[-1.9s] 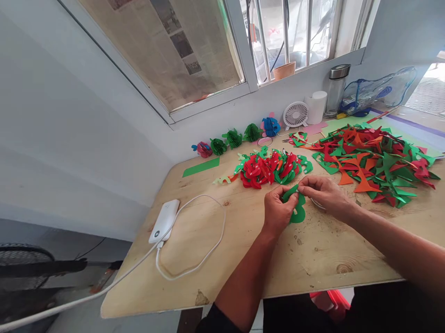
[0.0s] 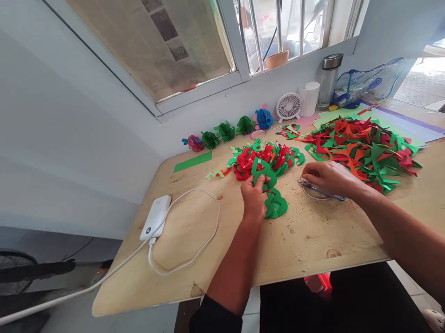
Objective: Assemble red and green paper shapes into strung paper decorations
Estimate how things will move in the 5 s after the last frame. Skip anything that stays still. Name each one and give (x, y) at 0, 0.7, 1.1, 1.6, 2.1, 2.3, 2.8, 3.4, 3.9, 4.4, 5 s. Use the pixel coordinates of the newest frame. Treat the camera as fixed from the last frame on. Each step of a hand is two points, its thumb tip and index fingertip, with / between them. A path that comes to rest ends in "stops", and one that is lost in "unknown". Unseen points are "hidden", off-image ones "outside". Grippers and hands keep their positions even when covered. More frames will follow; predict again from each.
green paper cutout chain: (270, 190) (275, 188) (281, 189) (282, 190) (286, 191) (303, 196) (298, 193) (288, 189) (282, 193) (284, 191) (286, 191)
thin roll of white tape: (315, 189) (315, 189) (315, 189) (315, 189) (315, 189) (321, 187) (293, 167) (281, 162) (289, 157) (300, 154) (304, 155)
blue-handled thread snips: (327, 193) (318, 180) (322, 189) (332, 179) (331, 178) (328, 172) (319, 153) (335, 151) (324, 154) (317, 160) (319, 157)
left hand: (266, 174)/(266, 175) (275, 179)/(274, 177) (282, 182)/(282, 177) (285, 184)/(287, 180) (292, 185)/(292, 181) (304, 196)/(307, 193) (301, 194)/(307, 192) (289, 184)/(292, 180) (284, 182)/(283, 181) (286, 181)/(283, 181) (288, 182)/(286, 182)
right hand: (305, 174)/(307, 178) (321, 185)/(323, 184) (323, 180)/(324, 185) (332, 181)/(336, 190) (330, 184)/(334, 185) (327, 179)/(329, 181) (309, 159)/(313, 167) (325, 154)/(321, 161) (319, 155)/(310, 166) (318, 155)/(302, 169) (318, 156)/(308, 169)

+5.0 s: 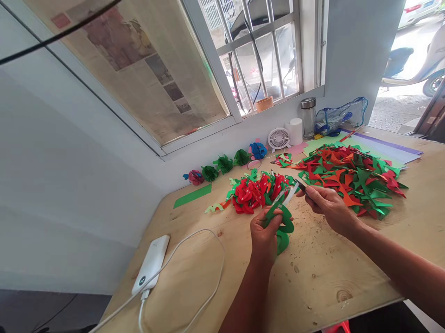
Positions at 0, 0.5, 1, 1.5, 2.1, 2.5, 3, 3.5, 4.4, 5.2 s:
right hand: (306, 188)/(301, 200) (305, 189)/(298, 199) (303, 191)/(297, 202) (303, 192)/(295, 203) (301, 195)/(299, 198) (299, 197)/(298, 198) stops

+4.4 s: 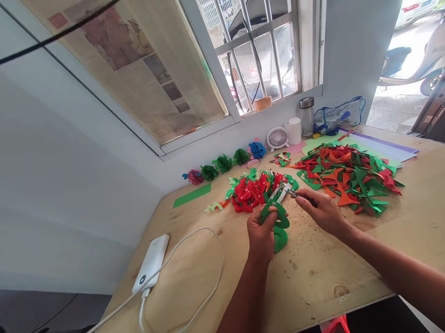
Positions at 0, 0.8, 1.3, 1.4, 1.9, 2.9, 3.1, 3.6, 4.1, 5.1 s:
green paper cutout chain: (279, 224) (279, 224) (279, 224) (279, 223) (279, 224) (300, 237) (279, 224) (276, 231) stops
thin roll of white tape: (280, 194) (280, 195) (279, 194) (279, 194) (279, 194) (304, 222) stops
blue-handled thread snips: (300, 195) (299, 194) (300, 192) (300, 192) (300, 192) (305, 190) (300, 193) (295, 204) (291, 209) (290, 209)
left hand: (279, 212)/(277, 211) (280, 212)/(278, 211) (277, 212)/(277, 211) (278, 212)/(277, 211) (277, 213)/(277, 212) (312, 239)/(314, 237) (284, 213)/(282, 209) (277, 212)/(279, 214) (277, 214)/(276, 207) (275, 213)/(276, 210)
right hand: (295, 198)/(293, 201) (297, 197)/(294, 201) (297, 196)/(294, 199) (297, 196)/(295, 199) (298, 195)/(295, 198) (299, 194)/(301, 190) (296, 199)/(299, 192) (291, 209)/(293, 199) (289, 214)/(291, 204) (288, 215)/(291, 205)

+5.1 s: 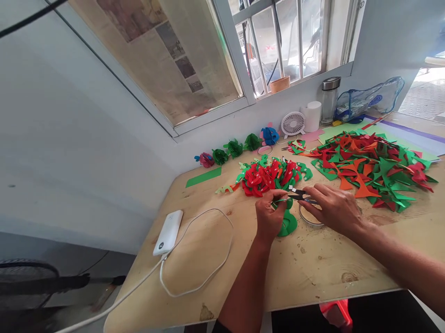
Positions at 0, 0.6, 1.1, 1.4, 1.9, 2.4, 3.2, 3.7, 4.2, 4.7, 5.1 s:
blue-handled thread snips: (304, 196) (302, 200) (302, 201) (302, 202) (301, 203) (301, 204) (301, 205) (301, 206) (312, 203) (324, 194) (351, 206)
left hand: (288, 198)/(289, 195) (283, 192)/(277, 184) (285, 195)/(279, 185) (286, 194)/(279, 186) (286, 196)/(278, 186) (285, 197)/(278, 186) (285, 196)/(275, 184) (281, 194)/(272, 184) (284, 197)/(275, 186) (285, 196)/(275, 185) (290, 198)/(279, 186)
right hand: (301, 202)/(305, 193) (300, 205)/(304, 196) (300, 206)/(302, 198) (299, 207)/(302, 199) (299, 208)/(302, 200) (299, 209)/(302, 201) (299, 210)/(301, 200) (299, 210)/(301, 202) (308, 206)/(317, 206) (319, 196)/(329, 194) (306, 200)/(301, 196)

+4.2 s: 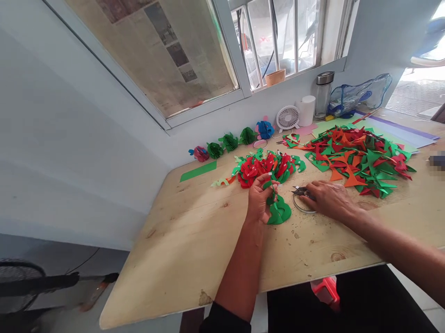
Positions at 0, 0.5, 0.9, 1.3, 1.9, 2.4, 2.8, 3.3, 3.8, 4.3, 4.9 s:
green paper cutout chain: (277, 206) (279, 207) (279, 206) (282, 207) (282, 207) (281, 205) (281, 202) (283, 197) (287, 190) (288, 187) (284, 196)
blue-handled thread snips: (305, 192) (316, 184) (338, 191) stops
left hand: (280, 187)/(270, 177) (280, 186)/(270, 176) (285, 187)/(274, 176) (289, 189)/(278, 177) (291, 190)/(278, 178) (282, 188)/(269, 174) (284, 189)/(272, 172) (282, 189)/(272, 171) (293, 195)/(280, 169) (294, 194)/(278, 168) (285, 189)/(268, 168)
right hand: (302, 196)/(310, 195) (312, 186)/(321, 185) (300, 189)/(295, 186) (297, 194)/(290, 192) (297, 194)/(295, 199) (299, 190)/(295, 187) (286, 186)/(282, 178) (292, 181)/(291, 172) (295, 178)/(296, 169) stops

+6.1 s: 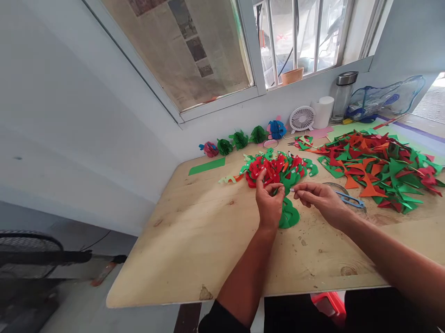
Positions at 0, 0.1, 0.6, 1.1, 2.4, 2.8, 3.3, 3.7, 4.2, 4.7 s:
green paper cutout chain: (287, 207) (288, 207) (290, 209) (290, 208) (291, 203) (292, 203) (293, 198) (293, 197) (293, 196) (294, 200)
left hand: (284, 187)/(266, 171) (285, 186)/(266, 172) (287, 186)/(268, 172) (288, 188)/(268, 170) (288, 186)/(274, 174) (292, 189)/(279, 174) (293, 189)/(282, 175) (293, 189)/(281, 175) (292, 187)/(279, 175) (291, 185)/(276, 173)
right hand: (297, 191)/(293, 192) (296, 192)/(292, 192) (296, 193)/(290, 190) (296, 193)/(290, 190) (296, 191)/(295, 192) (298, 189)/(300, 193) (301, 188)/(302, 193) (297, 190)/(303, 197) stops

